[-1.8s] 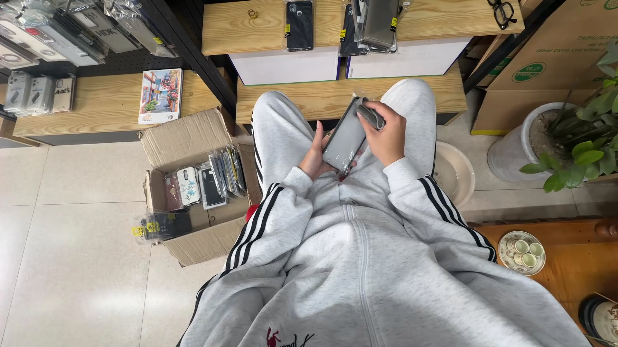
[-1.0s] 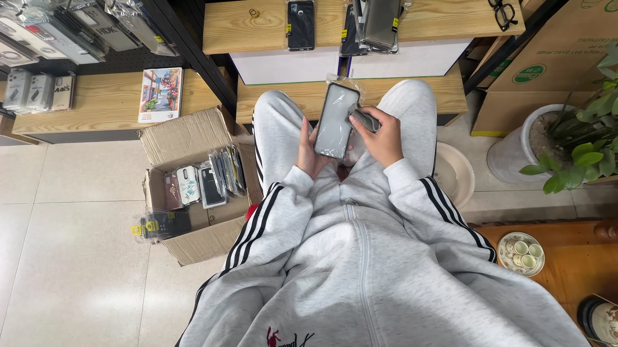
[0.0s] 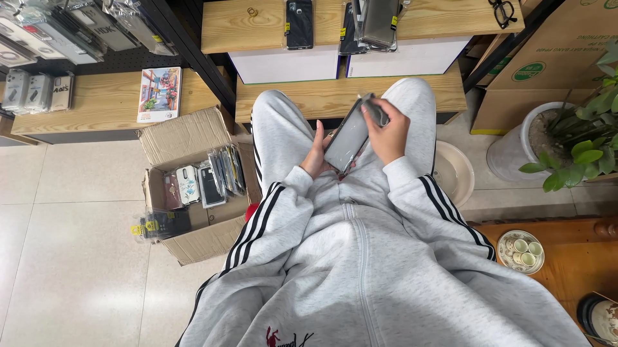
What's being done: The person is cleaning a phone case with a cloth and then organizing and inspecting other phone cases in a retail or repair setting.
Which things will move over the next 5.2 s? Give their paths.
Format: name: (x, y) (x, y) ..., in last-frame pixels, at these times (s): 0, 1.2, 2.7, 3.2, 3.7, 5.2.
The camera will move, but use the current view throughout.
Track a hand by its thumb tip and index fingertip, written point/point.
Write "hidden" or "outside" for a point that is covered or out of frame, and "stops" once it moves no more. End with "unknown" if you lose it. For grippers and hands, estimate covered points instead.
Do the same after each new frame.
black phone case with white round logo in plastic sleeve: (349, 137) (349, 138) (326, 118) (338, 123) (335, 121) (373, 5)
folded grey cloth: (375, 112) (377, 108) (353, 123) (365, 116) (365, 115) (412, 30)
left hand: (319, 119)/(345, 127) (319, 121)/(347, 129) (294, 114)/(324, 118) (309, 114)/(335, 121) (333, 129)/(324, 118) (296, 88)/(304, 84)
right hand: (362, 108)/(367, 102) (365, 105)/(368, 101) (340, 130)/(344, 123) (351, 115)/(356, 112) (352, 114)/(355, 112) (407, 15)/(410, 29)

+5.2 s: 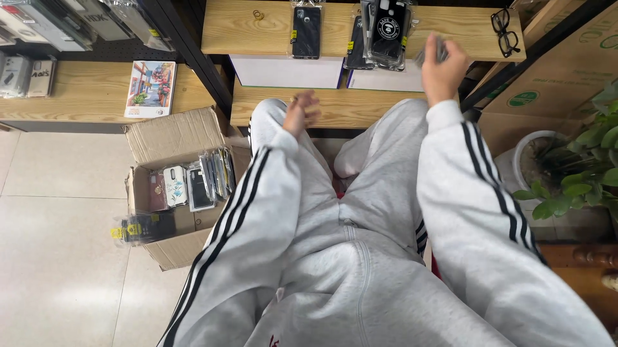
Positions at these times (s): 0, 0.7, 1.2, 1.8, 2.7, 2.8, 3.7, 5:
plain black phone case in plastic sleeve with yellow label: (306, 32) (306, 35) (317, 88) (333, 140) (345, 148) (346, 143) (346, 143) (339, 140)
folded grey cloth: (433, 51) (373, 131) (365, 133) (354, 145) (359, 144) (352, 154) (370, 137) (364, 143)
left hand: (305, 97)/(313, 92) (290, 51)/(285, 63) (308, 95)/(311, 95) (320, 159)/(321, 160) (331, 163)/(337, 161) (329, 158)/(335, 157) (330, 160)/(336, 154) (324, 150)/(326, 149)
right hand: (429, 36)/(430, 50) (362, 125)/(364, 129) (353, 137)/(360, 131) (341, 144)/(347, 137) (346, 148)/(351, 137) (337, 157)/(342, 144) (358, 138)/(363, 128) (351, 145)/(354, 136)

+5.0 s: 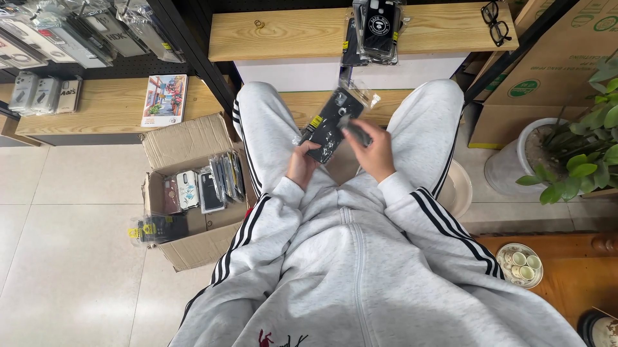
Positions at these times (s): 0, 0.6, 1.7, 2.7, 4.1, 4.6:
plain black phone case in plastic sleeve with yellow label: (331, 125) (340, 133) stops
folded grey cloth: (355, 131) (368, 125) (364, 124) (368, 123) (374, 121) (335, 147)
left hand: (320, 140)/(322, 139) (331, 153)/(338, 145) (335, 155)/(338, 148) (335, 153)/(339, 145) (332, 149)/(334, 142) (299, 128)/(339, 140)
right hand: (344, 133)/(346, 125) (355, 125)/(360, 116) (353, 124)/(359, 114) (359, 124)/(362, 114) (365, 120)/(367, 113) (332, 150)/(326, 142)

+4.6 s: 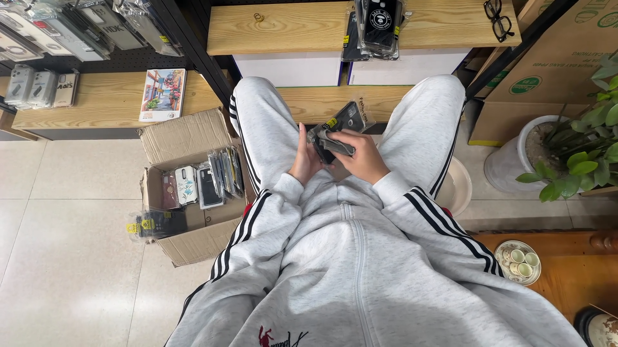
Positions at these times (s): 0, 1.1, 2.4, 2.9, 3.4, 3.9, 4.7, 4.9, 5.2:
plain black phone case in plastic sleeve with yellow label: (338, 131) (326, 122) (342, 132) (341, 131) (343, 132) (330, 120) (335, 128) stops
folded grey cloth: (334, 144) (344, 141) (366, 122) (355, 128) (379, 115) (364, 122) (362, 123) (351, 130) (341, 135)
left hand: (298, 124)/(338, 137) (301, 126)/(309, 128) (336, 147)/(341, 142) (334, 147)/(339, 140) (330, 149)/(337, 145) (315, 135)/(324, 135) (333, 142)/(336, 141) (336, 152)/(341, 152) (334, 156)/(338, 153)
right hand: (331, 146)/(325, 138) (334, 145)/(332, 137) (354, 122)/(358, 114) (344, 130)/(346, 120) (369, 113)/(370, 107) (355, 122)/(356, 117) (353, 125)/(356, 117) (340, 132)/(340, 126) (333, 139)/(331, 133)

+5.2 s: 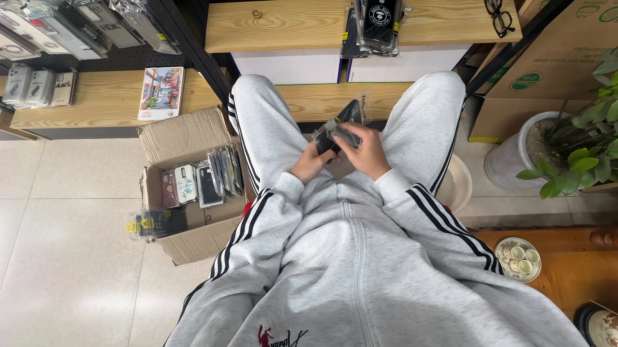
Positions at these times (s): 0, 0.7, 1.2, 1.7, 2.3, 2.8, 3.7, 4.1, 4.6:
plain black phone case in plastic sleeve with yellow label: (338, 128) (335, 120) (329, 118) (329, 121) (331, 120) (341, 128) (335, 125) (329, 121) (339, 127)
folded grey cloth: (343, 134) (339, 141) (344, 137) (348, 132) (349, 132) (369, 119) (372, 119) (369, 120) (367, 121)
left hand: (336, 155)/(339, 152) (310, 129)/(319, 127) (302, 125)/(310, 122) (299, 124)/(310, 124) (305, 123)/(317, 126) (326, 137)/(338, 138) (314, 134)/(329, 136) (307, 132)/(323, 132) (324, 134)/(333, 136)
right hand: (335, 137)/(333, 131) (333, 145)/(330, 136) (332, 140)/(334, 130) (338, 136)/(341, 128) (340, 137)/(341, 129) (359, 120)/(363, 112) (363, 117)/(365, 109) (358, 119)/(361, 111) (357, 120)/(358, 114)

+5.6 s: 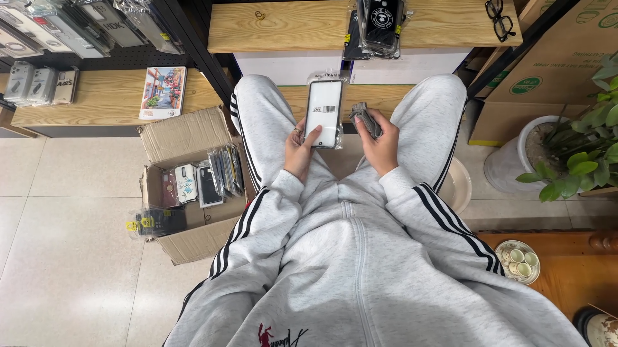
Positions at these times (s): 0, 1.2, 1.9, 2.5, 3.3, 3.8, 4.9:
plain black phone case in plastic sleeve with yellow label: (323, 114) (329, 117) (345, 136) (343, 133) (341, 127) (339, 125) (337, 124)
folded grey cloth: (366, 119) (350, 128) (377, 116) (371, 119) (345, 137) (347, 133) (362, 124)
left hand: (320, 128)/(310, 116) (328, 132)/(325, 130) (341, 152)/(341, 151) (342, 149)/(343, 146) (340, 146)/(341, 141) stops
right hand: (358, 118)/(357, 114) (339, 132)/(341, 123) (369, 114)/(370, 109) (361, 119)/(365, 110) (336, 139)/(333, 131) (337, 136)/(335, 127) (356, 128)/(356, 117)

